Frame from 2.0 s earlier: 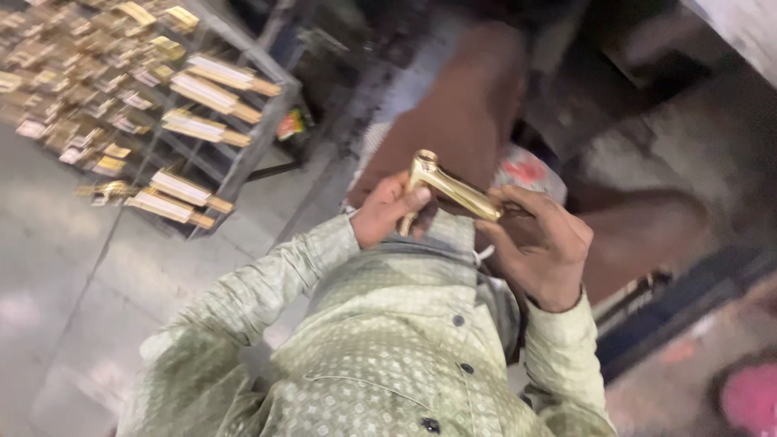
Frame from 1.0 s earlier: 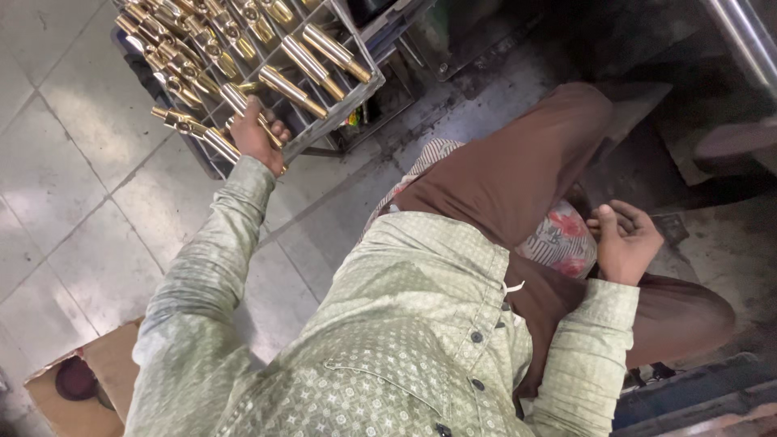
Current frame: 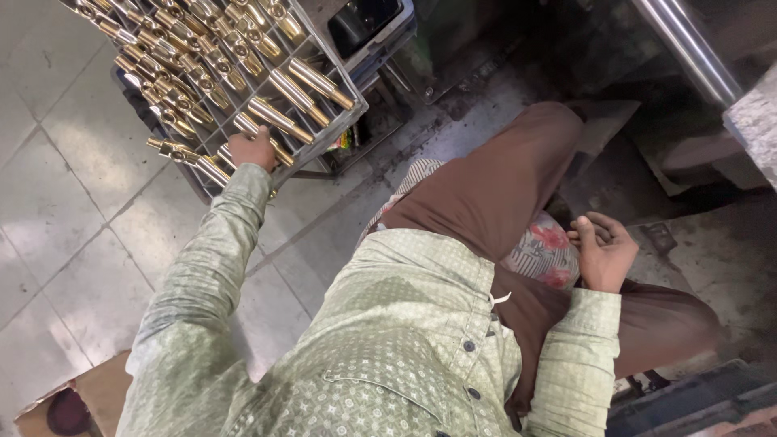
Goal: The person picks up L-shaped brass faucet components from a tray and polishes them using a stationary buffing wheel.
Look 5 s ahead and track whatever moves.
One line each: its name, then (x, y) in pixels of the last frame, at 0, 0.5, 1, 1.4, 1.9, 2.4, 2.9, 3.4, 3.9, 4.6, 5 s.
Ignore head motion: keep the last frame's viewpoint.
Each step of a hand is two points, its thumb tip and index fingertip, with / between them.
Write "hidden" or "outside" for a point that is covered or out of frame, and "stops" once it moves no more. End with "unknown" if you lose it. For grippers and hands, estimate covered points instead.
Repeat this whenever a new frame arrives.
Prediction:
L-shaped brass faucet component: (228, 155) (228, 155) (228, 155) (240, 150) (190, 165) (525, 205) (685, 299) (666, 283) (654, 296) (663, 306) (672, 291)
left hand: (262, 126)/(251, 135) (264, 131)/(261, 125) (209, 117)/(192, 108) (252, 137)/(214, 129) (203, 146)/(180, 136) (494, 188)/(506, 157) (632, 297)/(665, 257) (614, 285)/(657, 251) (609, 288)/(680, 268) (622, 290)/(679, 250) (610, 265)/(644, 242)
right hand: (583, 219)/(588, 214) (583, 219)/(588, 215) (590, 220)/(596, 215) (587, 221)/(592, 215) (590, 223)/(595, 217) (571, 258)/(572, 243) (582, 313)/(629, 292) (585, 310)/(611, 300) (592, 305)/(617, 290) (611, 317)/(629, 309) (629, 320)/(666, 318)

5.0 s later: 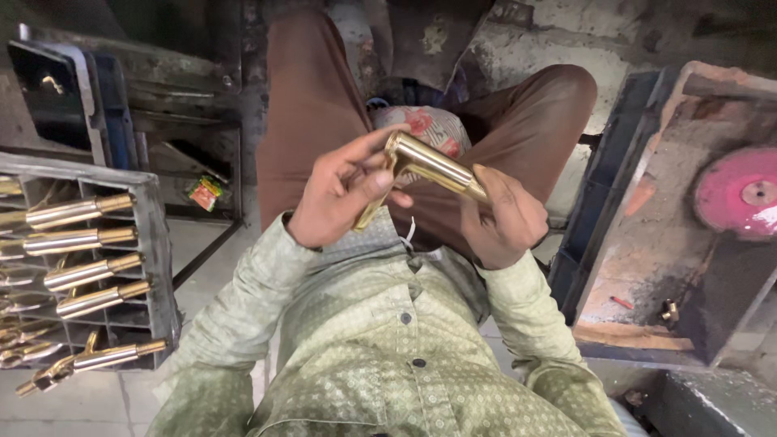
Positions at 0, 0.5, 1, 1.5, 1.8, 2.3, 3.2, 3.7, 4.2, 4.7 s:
L-shaped brass faucet component: (433, 164) (416, 191) (409, 212) (412, 212) (447, 210) (490, 200) (458, 196) (435, 215) stops
left hand: (390, 173)/(406, 119) (387, 159)/(414, 141) (379, 196)/(411, 154) (389, 191)/(419, 156) (438, 201)/(464, 165) (432, 206)/(448, 177) (411, 168)/(419, 141) (411, 149)/(445, 127) (412, 149)/(450, 129) (414, 151)/(452, 132)
right hand: (467, 182)/(481, 162) (428, 241)/(427, 214) (420, 280)/(408, 254) (412, 276)/(419, 229) (433, 236)/(432, 200) (493, 223)/(500, 178) (456, 234)/(494, 189) (417, 248)/(461, 239) (415, 255)/(472, 252) (412, 257)/(471, 243)

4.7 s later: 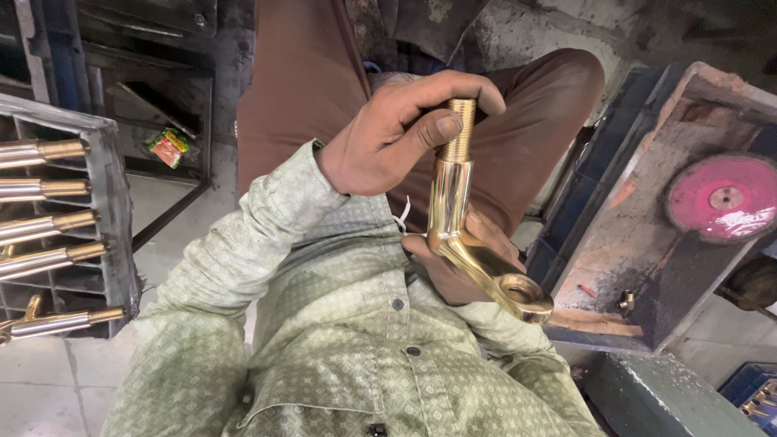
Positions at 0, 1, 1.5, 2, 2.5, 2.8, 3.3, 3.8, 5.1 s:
L-shaped brass faucet component: (449, 197) (452, 198) (460, 189) (489, 105) outside outside outside outside (480, 114)
left hand: (452, 124)/(488, 107) (458, 126)/(479, 109) (462, 124)/(477, 105) (455, 68)/(455, 59) outside outside outside outside (437, 86)/(445, 67)
right hand: (414, 237)/(480, 228) (445, 220)/(436, 248) (437, 250)/(474, 209) (600, 79)/(563, 48) outside outside outside outside (576, 99)/(583, 63)

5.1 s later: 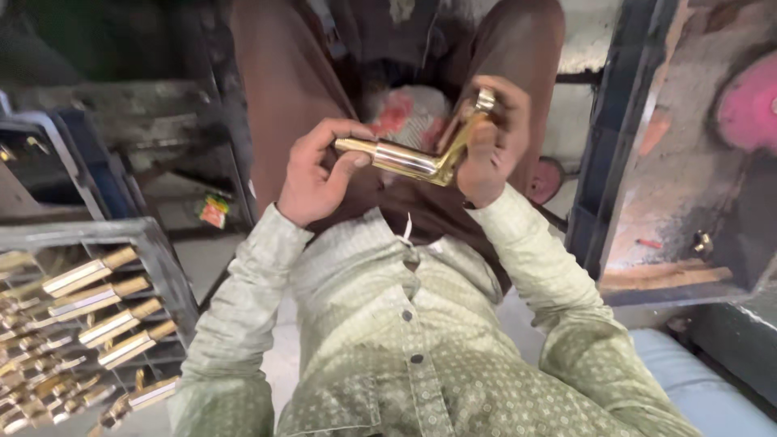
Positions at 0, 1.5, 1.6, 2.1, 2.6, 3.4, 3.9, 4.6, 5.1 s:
L-shaped brass faucet component: (406, 161) (368, 15) (366, 17) (361, 25) (364, 16) (415, 174) (421, 187) (397, 102) (361, 11)
left hand: (362, 151)/(362, 134) (333, 0)/outside (333, 1)/(336, 1) (332, 1)/(334, 29) outside/(333, 16) (368, 170)/(372, 142) (376, 188)/(377, 158) (356, 105)/(360, 90) (327, 2)/outside
right hand: (480, 123)/(483, 82) (400, 21)/outside (398, 21)/(391, 1) (389, 7)/outside (396, 23)/(390, 1) (504, 163)/(508, 99) (520, 180)/(521, 107) (451, 22)/(442, 10) outside

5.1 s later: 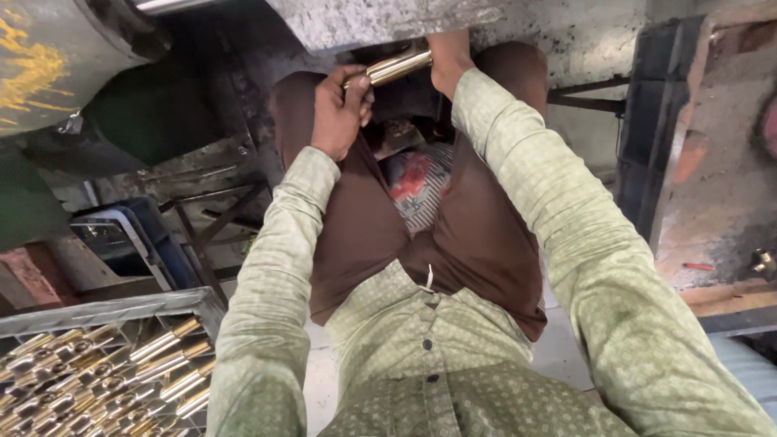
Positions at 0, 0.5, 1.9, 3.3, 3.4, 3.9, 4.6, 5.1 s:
L-shaped brass faucet component: (398, 67) (394, 71) (459, 277) (418, 119) (406, 90) (403, 68) (401, 177) (422, 300)
left hand: (368, 77)/(372, 69) (358, 75)/(363, 84) (416, 264)/(419, 237) (381, 132)/(386, 120) (375, 104)/(379, 96) (365, 80)/(368, 83) (365, 163)/(373, 148) (395, 275)/(406, 231)
right hand: (426, 19)/(430, 14) (420, 42)/(415, 27) (550, 296)/(550, 224) (447, 41)/(440, 38) (435, 20)/(437, 9) (442, 53)/(432, 40) (463, 128)/(454, 125) (509, 353)/(532, 291)

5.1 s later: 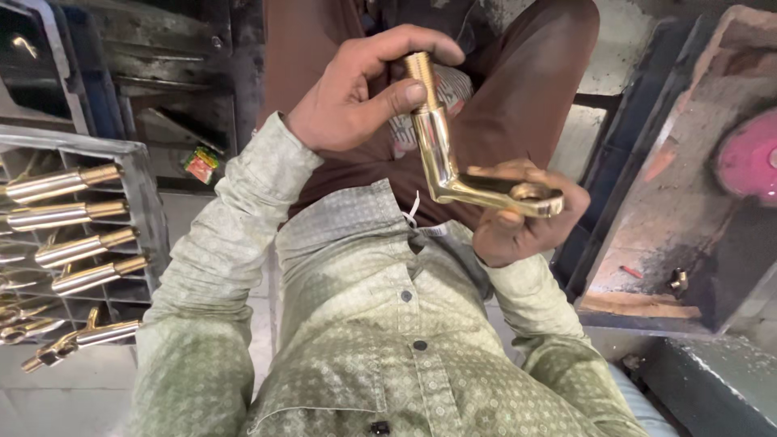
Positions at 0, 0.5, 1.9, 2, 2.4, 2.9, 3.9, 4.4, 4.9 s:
L-shaped brass faucet component: (435, 148) (445, 162) (458, 141) (459, 139) (455, 135) (459, 132) (392, 118) (369, 106) (369, 109)
reddish-brown polishing compound bar: (657, 161) (657, 161) (657, 161) (668, 159) (668, 155) (749, 154) outside (696, 73) (694, 174)
left hand: (427, 96)/(446, 61) (429, 114)/(460, 71) (417, 116)/(418, 96) (420, 113)/(422, 94) (414, 108)/(414, 87) (416, 109)/(417, 86) (348, 100)/(348, 85) (335, 84)/(327, 75) (334, 88)/(325, 79)
right hand: (507, 220)/(541, 172) (516, 242)/(556, 197) (681, 132)/(692, 152) (674, 137)/(682, 162) (667, 147)/(670, 164) (752, 156)/(738, 151) outside (651, 60)/(683, 68) (615, 189)/(658, 174)

